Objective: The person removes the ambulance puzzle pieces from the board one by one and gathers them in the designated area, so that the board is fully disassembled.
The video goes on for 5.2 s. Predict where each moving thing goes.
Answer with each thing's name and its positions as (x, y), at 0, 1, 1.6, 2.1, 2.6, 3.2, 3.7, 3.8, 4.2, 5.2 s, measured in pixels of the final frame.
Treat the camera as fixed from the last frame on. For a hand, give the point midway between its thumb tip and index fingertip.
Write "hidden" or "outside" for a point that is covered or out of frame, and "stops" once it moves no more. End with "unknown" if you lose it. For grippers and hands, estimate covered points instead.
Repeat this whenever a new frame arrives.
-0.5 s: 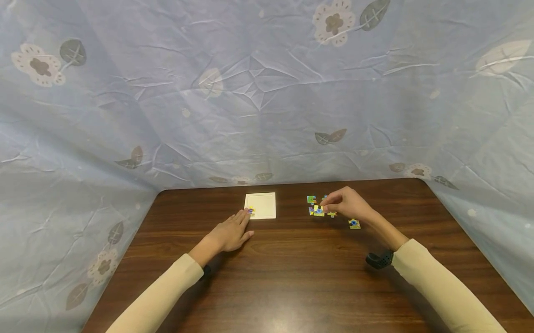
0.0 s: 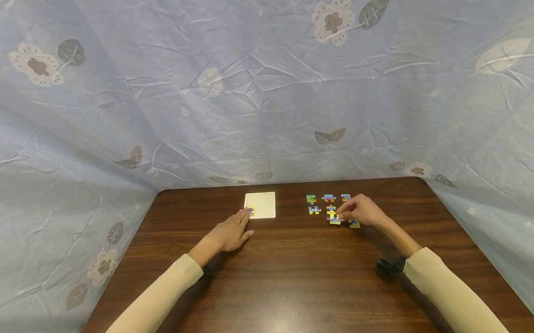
right hand: (337, 215) (334, 220) (335, 222) (336, 222) (326, 209) (265, 208) (252, 209) stops

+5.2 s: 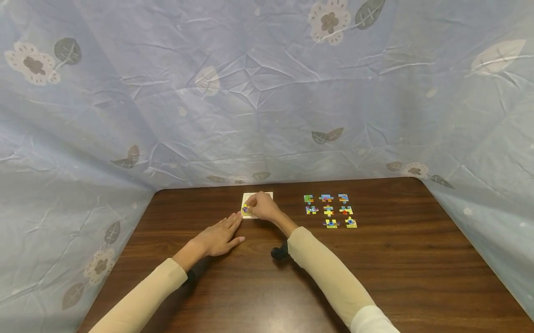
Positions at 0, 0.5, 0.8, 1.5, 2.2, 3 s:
yellow and blue puzzle corner piece: (246, 209) (255, 205) (267, 205) (306, 221) (314, 222) (314, 222)
right hand: (246, 207) (256, 201) (267, 200) (306, 214) (314, 217) (316, 221)

